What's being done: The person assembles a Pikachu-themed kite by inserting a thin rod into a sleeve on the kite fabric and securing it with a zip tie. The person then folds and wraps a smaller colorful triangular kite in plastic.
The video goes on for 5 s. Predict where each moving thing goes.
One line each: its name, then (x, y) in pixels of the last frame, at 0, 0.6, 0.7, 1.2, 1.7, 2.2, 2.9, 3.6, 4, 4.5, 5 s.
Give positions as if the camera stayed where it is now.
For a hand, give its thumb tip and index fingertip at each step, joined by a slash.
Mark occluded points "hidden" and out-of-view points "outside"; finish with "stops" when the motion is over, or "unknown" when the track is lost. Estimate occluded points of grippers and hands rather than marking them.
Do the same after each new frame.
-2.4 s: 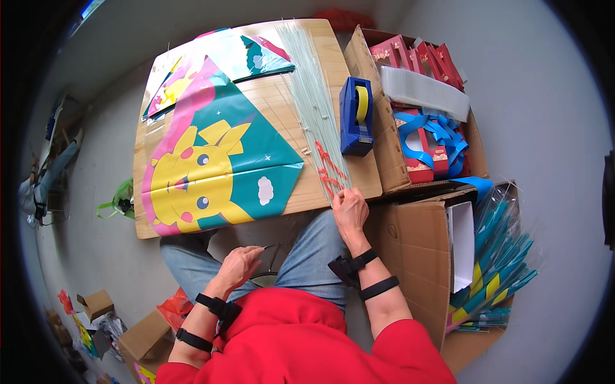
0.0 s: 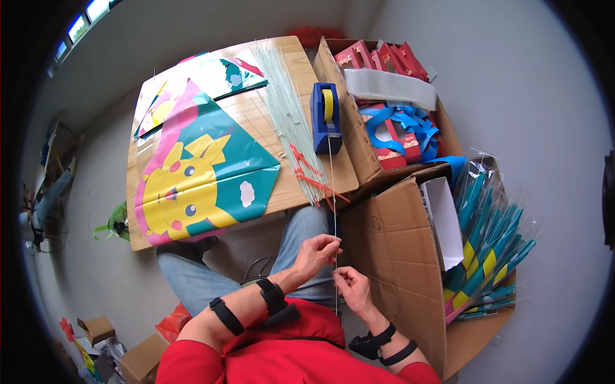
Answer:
thin white kite rod: (335, 240) (305, 242) (294, 235) (244, 141) (242, 224) (288, 233) (314, 251) (283, 246) (233, 244) (208, 202) (209, 192)
left hand: (337, 241)/(340, 243) (306, 248)/(311, 248) (293, 244)/(299, 244) (236, 171)/(245, 166) (239, 220)/(244, 221) (258, 240)/(260, 238) (255, 255)/(258, 251) (230, 254)/(233, 248) (232, 250)/(230, 240) (211, 206)/(207, 202) (219, 207)/(214, 200)
right hand: (334, 276)/(333, 275) (342, 286)/(343, 285) (331, 271)/(332, 271) (390, 239)/(394, 230) (426, 248)/(424, 250) (435, 246)/(432, 244) (432, 244)/(432, 234) (398, 231)/(397, 219) (359, 232)/(364, 225) (226, 199)/(226, 196) (233, 190)/(232, 182)

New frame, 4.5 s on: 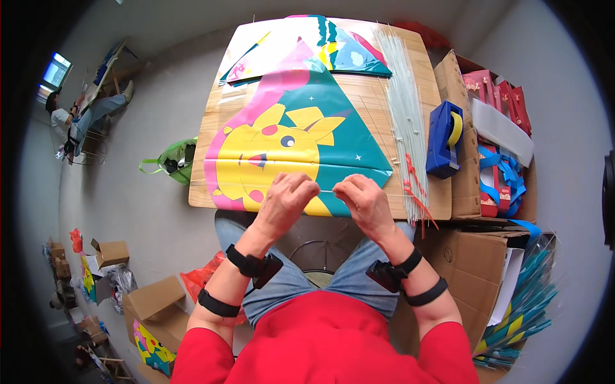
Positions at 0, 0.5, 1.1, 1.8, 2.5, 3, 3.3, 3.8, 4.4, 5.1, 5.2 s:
thin white kite rod: (315, 190) (305, 170) stops
left hand: (316, 195)/(314, 190) (311, 189)/(309, 181) (320, 175)/(318, 166) (312, 170)/(312, 165) stops
right hand: (337, 194)/(339, 192) (333, 178)/(336, 169) (333, 171)/(334, 169) (339, 170)/(340, 169) (346, 168)/(347, 168) (347, 171)/(347, 169) (352, 172)/(350, 168) (349, 170)/(347, 169) (344, 168)/(345, 169) stops

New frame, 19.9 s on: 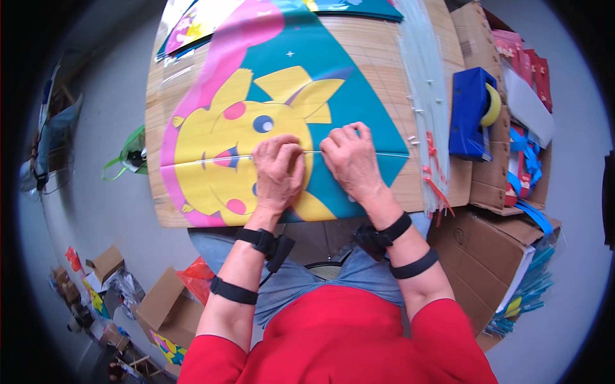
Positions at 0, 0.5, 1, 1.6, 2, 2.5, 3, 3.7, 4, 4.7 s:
right hand: (328, 150)/(329, 149) (329, 149)/(329, 149) (330, 148)/(331, 149) (328, 147)/(331, 148) (326, 151)/(328, 149) (322, 150)/(325, 149) (321, 150)/(323, 149) (321, 150)/(322, 148) (320, 149)/(322, 147) (339, 158)/(340, 150)

